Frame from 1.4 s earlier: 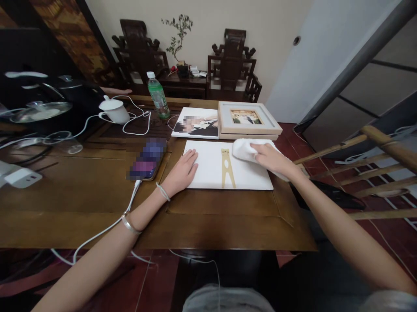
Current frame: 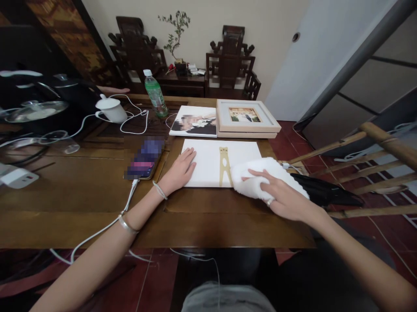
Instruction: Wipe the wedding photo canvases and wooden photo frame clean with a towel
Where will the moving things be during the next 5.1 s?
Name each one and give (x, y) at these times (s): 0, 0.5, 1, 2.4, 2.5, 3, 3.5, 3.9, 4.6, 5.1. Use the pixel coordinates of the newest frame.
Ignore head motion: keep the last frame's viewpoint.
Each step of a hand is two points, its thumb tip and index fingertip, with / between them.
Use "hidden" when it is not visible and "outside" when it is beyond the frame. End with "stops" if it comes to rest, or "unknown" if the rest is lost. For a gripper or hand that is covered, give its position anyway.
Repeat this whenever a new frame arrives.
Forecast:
white towel: (264, 178) (249, 145) (265, 181) (225, 145) (225, 152) (224, 166) (223, 164) (220, 165) (207, 174) (215, 142)
left hand: (196, 163)/(198, 153) (196, 163)/(198, 153) (195, 163)/(198, 153) (196, 163)/(197, 153) (195, 163)/(197, 153) (195, 162)/(197, 152) (194, 163)/(198, 152) (194, 163)/(197, 153) (184, 149)/(191, 147) (195, 163)/(198, 152)
right hand: (271, 202)/(256, 203) (246, 151)/(242, 154) (269, 200)/(254, 199) (218, 154)/(209, 152) (218, 164)/(209, 160) (219, 181)/(209, 179) (217, 184)/(206, 178) (215, 179)/(205, 179) (206, 195)/(195, 200) (203, 145)/(199, 144)

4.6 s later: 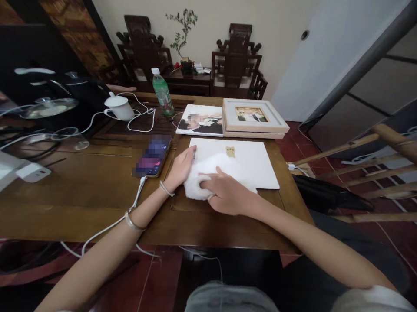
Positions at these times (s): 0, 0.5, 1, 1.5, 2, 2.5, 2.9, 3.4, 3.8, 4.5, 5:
white towel: (215, 174) (222, 141) (244, 143) (277, 185) (257, 145) (274, 181) (259, 146) (273, 183) (251, 152) (235, 173) (225, 159)
left hand: (192, 148)/(198, 146) (202, 163)/(204, 151) stops
right hand: (214, 195)/(203, 199) (210, 144)/(206, 144) (238, 135)/(233, 138) (284, 205)/(276, 208) (252, 148)/(249, 150) (278, 197)/(271, 200) (255, 151)/(253, 153) (274, 197)/(271, 202) (244, 151)/(240, 152) (226, 191)/(214, 189) (213, 177)/(204, 173)

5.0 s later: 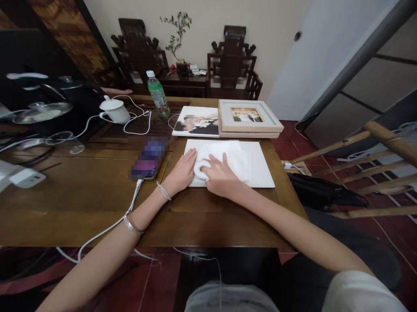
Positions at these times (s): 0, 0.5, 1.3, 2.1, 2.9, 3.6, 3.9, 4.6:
white towel: (220, 159) (225, 154) (231, 162) (245, 143) (262, 155) (269, 178) (253, 147) (262, 171)
right hand: (209, 178)/(200, 174) (221, 166)/(212, 165) (227, 174)/(220, 176) (241, 136)/(237, 141) (261, 161)/(260, 163) (272, 196)/(267, 199) (250, 153)/(246, 156) (262, 181)/(262, 183)

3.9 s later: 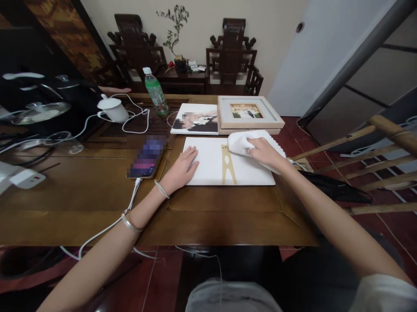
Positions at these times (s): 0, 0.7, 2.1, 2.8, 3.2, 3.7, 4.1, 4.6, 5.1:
white towel: (253, 144) (262, 168) (224, 150) (217, 144) (213, 172) (214, 142) (218, 140) (266, 166) (254, 147)
left hand: (199, 163)/(200, 152) (198, 162)/(200, 152) (197, 162)/(200, 152) (194, 156)/(199, 145) (195, 153)/(199, 145) (199, 163)/(201, 151) stops
right hand: (250, 150)/(246, 153) (262, 178)/(262, 181) (215, 165)/(207, 163) (206, 155)/(199, 152) (220, 189)/(212, 197) (202, 143)/(197, 145) (203, 135)/(203, 133) (266, 176)/(264, 180) (254, 150)/(253, 150)

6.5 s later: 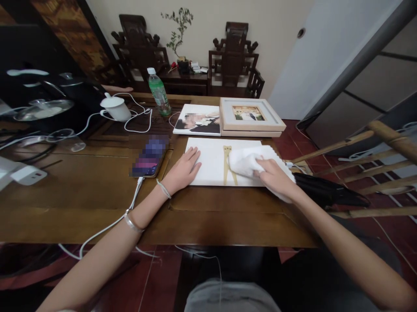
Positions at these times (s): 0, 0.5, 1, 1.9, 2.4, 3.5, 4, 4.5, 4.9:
white towel: (258, 163) (255, 156) (235, 167) (230, 169) (228, 149) (205, 139) (262, 147) (266, 165) (253, 144)
right hand: (256, 172)/(259, 175) (256, 157)/(253, 157) (230, 188)/(218, 187) (224, 193)/(213, 192) (222, 159)/(215, 159) (193, 136)/(190, 138) (259, 146)/(255, 150) (267, 176)/(269, 178) (251, 146)/(249, 149)

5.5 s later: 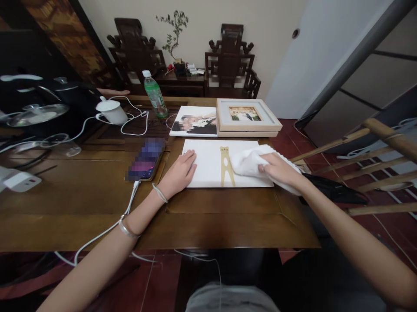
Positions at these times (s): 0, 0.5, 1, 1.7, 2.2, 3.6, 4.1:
white towel: (261, 163) (256, 154) (260, 167) (232, 175) (225, 146) hidden (209, 140)
right hand: (261, 168)/(264, 169) (252, 156)/(253, 158) (261, 168)/(261, 169) (229, 195)/(223, 199) (219, 156)/(212, 157) unknown

